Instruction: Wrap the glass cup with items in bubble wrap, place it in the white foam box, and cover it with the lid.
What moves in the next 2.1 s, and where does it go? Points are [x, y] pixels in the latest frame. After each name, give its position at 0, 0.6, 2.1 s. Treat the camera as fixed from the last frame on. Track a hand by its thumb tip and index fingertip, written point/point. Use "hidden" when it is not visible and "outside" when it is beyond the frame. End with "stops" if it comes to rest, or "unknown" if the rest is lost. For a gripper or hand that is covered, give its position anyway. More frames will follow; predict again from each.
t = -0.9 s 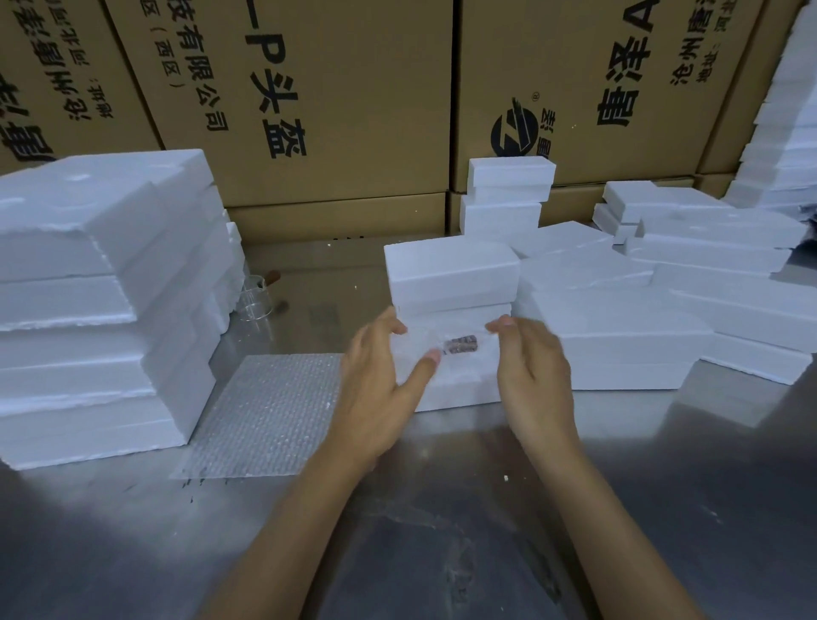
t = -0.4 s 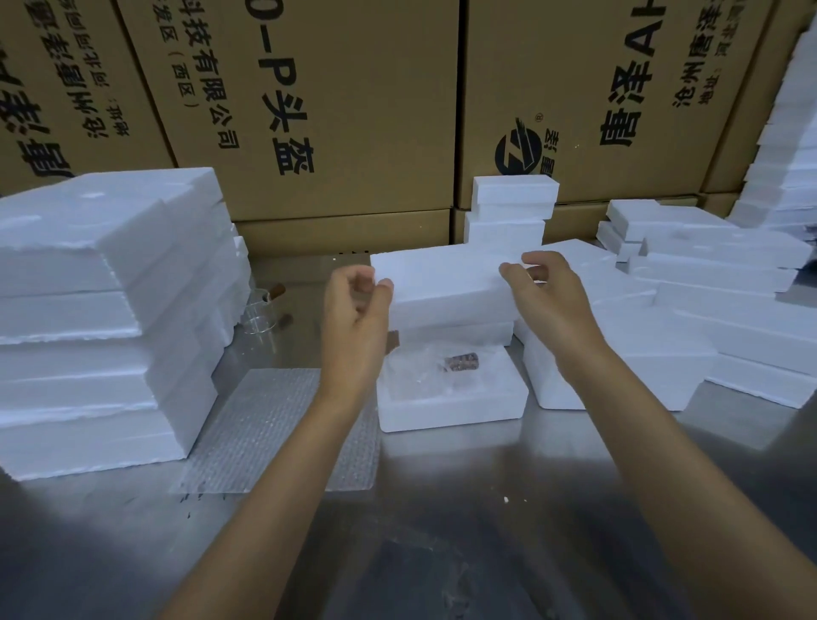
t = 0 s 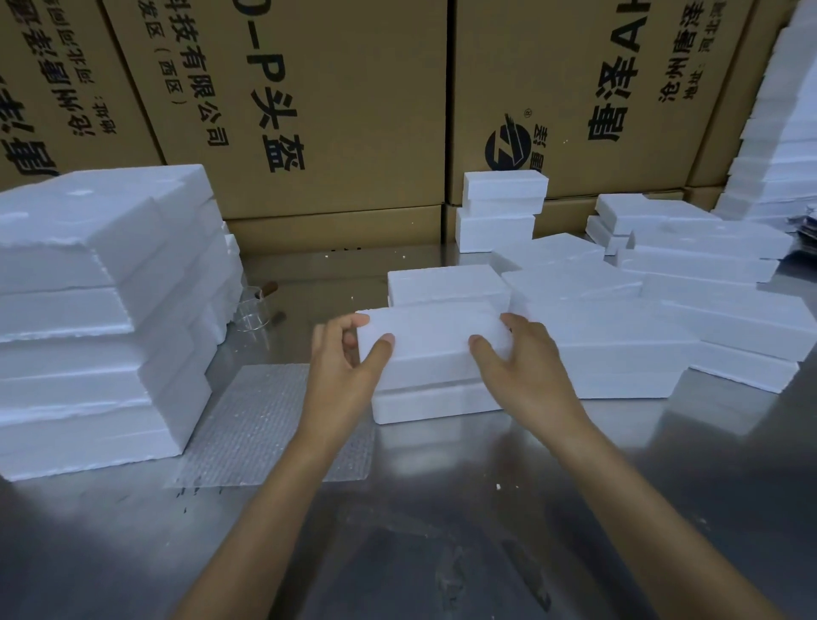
white foam lid: [434, 343] [434, 339] [420, 361]
white foam box base: [440, 396] [440, 396] [414, 404]
left hand: [387, 334]/[372, 317] [392, 338]/[380, 311] [362, 347]/[371, 329]
right hand: [475, 334]/[497, 316] [481, 339]/[508, 303] [457, 363]/[481, 335]

